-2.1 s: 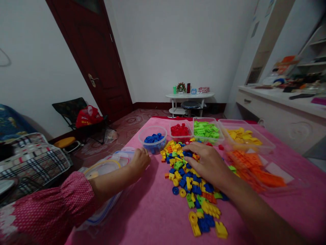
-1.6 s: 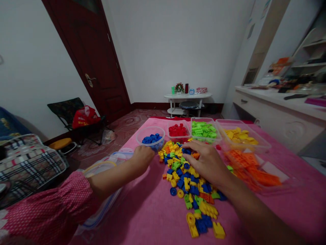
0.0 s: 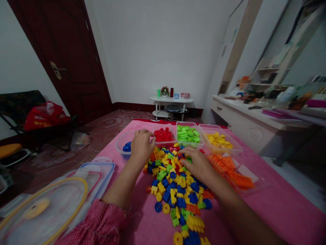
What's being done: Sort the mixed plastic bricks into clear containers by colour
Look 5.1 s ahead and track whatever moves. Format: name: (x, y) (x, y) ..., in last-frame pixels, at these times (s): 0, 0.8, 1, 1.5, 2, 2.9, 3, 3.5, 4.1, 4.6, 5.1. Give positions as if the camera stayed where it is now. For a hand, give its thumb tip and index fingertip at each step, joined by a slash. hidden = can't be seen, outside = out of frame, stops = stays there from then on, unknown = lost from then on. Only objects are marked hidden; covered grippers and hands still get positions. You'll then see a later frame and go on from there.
pile of mixed plastic bricks: (177, 185) (177, 185) (177, 185) (177, 185) (177, 185) (177, 185) (177, 185) (177, 185) (173, 179) (173, 186) (172, 191)
orange brick: hidden hidden hidden (177, 157) (186, 150) hidden hidden hidden hidden hidden hidden
left hand: (155, 139)/(155, 138) (151, 156)/(158, 154) (151, 157)/(156, 156) (171, 155)/(172, 152) (183, 154)/(182, 147) (178, 173)/(185, 172) (170, 172)/(177, 172) (175, 160)/(178, 153) (168, 148)/(170, 145) (170, 153)/(169, 150) (171, 162)/(173, 160)
right hand: (184, 160)/(179, 153) (212, 147)/(213, 149) (215, 149)/(216, 149) (181, 160)/(175, 147) (192, 152)/(187, 149) (203, 172)/(199, 173) (210, 183)/(205, 182) (179, 173)/(174, 169) (178, 222)/(167, 216) (177, 153)/(179, 150) (176, 161)/(176, 156)

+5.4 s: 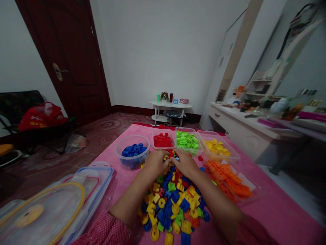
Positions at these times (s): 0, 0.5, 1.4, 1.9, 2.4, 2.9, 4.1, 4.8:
left hand: (169, 160)/(170, 155) (170, 164)/(174, 157) (170, 166)/(174, 159) (169, 165)/(174, 156) (167, 160)/(172, 156) (170, 146)/(175, 151) (171, 162)/(173, 158) (188, 184)/(195, 180)
right hand: (172, 157)/(171, 152) (195, 158)/(193, 157) (184, 161)/(179, 156) (181, 164)/(176, 160) (180, 161)/(178, 157) (178, 155)/(174, 148) (196, 164)/(190, 159) (191, 163)/(189, 162)

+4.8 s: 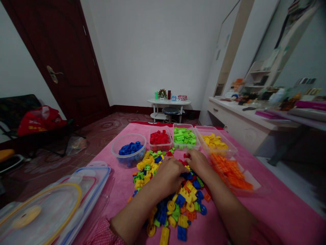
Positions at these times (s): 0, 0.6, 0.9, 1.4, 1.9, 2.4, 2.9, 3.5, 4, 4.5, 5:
small red brick: hidden (166, 150) (134, 134) (135, 138) (137, 142) (139, 146) stops
bunch of green bricks: hidden hidden hidden hidden hidden hidden hidden (172, 155) (170, 152) (185, 137) hidden
left hand: (184, 179)/(191, 175) (167, 146)/(171, 146) (138, 135)/(138, 132) (152, 141)/(155, 139) (150, 157)/(155, 156) (152, 164)/(157, 162) (163, 188)/(169, 183) (170, 157)/(171, 159) (165, 156)/(168, 156) stops
right hand: (188, 158)/(187, 157) (177, 146)/(175, 145) (177, 151)/(173, 151) (182, 160)/(179, 159) unknown

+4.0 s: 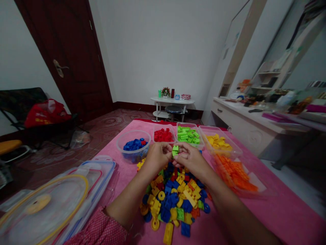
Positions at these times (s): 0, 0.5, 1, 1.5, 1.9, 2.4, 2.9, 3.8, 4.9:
bunch of green bricks: (176, 150) (190, 136) hidden hidden hidden hidden hidden hidden hidden
red brick: hidden hidden hidden (184, 163) (185, 155) (185, 147) (184, 147) (171, 139) hidden
long red brick: hidden (174, 174) (174, 174) (174, 174) (174, 174) (174, 174) (182, 184) hidden hidden
left hand: (170, 154)/(173, 154) (170, 151)/(172, 151) (169, 153)/(172, 153) (175, 169)/(178, 162) (173, 171)/(176, 172) (176, 177)/(179, 177) (175, 179)/(180, 179) (165, 143)/(166, 142) (177, 142)/(182, 141)
right hand: (174, 157)/(174, 147) (187, 136)/(191, 127) (190, 162)/(184, 158) (183, 164)/(181, 162) (184, 157)/(180, 156) (187, 146)/(186, 146) (185, 147)/(185, 146) (172, 139)/(171, 135) (168, 130)/(166, 126)

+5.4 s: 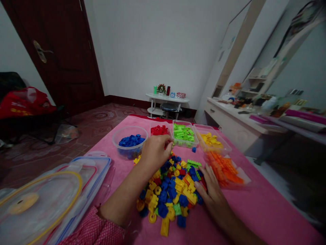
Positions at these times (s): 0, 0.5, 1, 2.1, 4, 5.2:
bunch of green bricks: hidden hidden hidden hidden (183, 153) (173, 152)
left hand: (172, 144)/(173, 144) (168, 148)/(170, 149) (164, 148)/(166, 145) (161, 144)/(163, 141) (162, 158)/(169, 154) (170, 145)/(168, 144)
right hand: (197, 182)/(198, 167) (188, 161)/(185, 156) (174, 148)/(170, 146) (165, 150)/(161, 150) (186, 157)/(181, 153) (175, 146)/(173, 142)

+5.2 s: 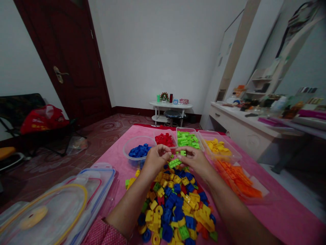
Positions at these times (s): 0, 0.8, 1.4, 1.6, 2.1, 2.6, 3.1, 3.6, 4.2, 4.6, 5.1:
small blue brick: hidden hidden (167, 160) (144, 143) hidden hidden hidden hidden hidden hidden hidden
bunch of blue bricks: hidden hidden hidden hidden hidden hidden (175, 170) (176, 157) (156, 149) (147, 147) hidden
left hand: (173, 154)/(170, 153) (173, 161)/(175, 160) (170, 147)/(175, 150) (154, 139)/(155, 138) (165, 153)/(171, 151) (167, 173)/(177, 173) (167, 169)/(175, 162) (173, 152)/(177, 153) (160, 141)/(162, 143) (153, 145)/(155, 142) (169, 156)/(173, 155)
right hand: (177, 156)/(176, 151) (200, 157)/(197, 159) (183, 155)/(178, 155) (188, 155)/(184, 155) (187, 178)/(175, 167) (184, 177)/(176, 170) (181, 173)/(176, 169) (179, 158)/(176, 155) (177, 162)/(173, 159) (172, 211)/(161, 200) (179, 171)/(176, 170)

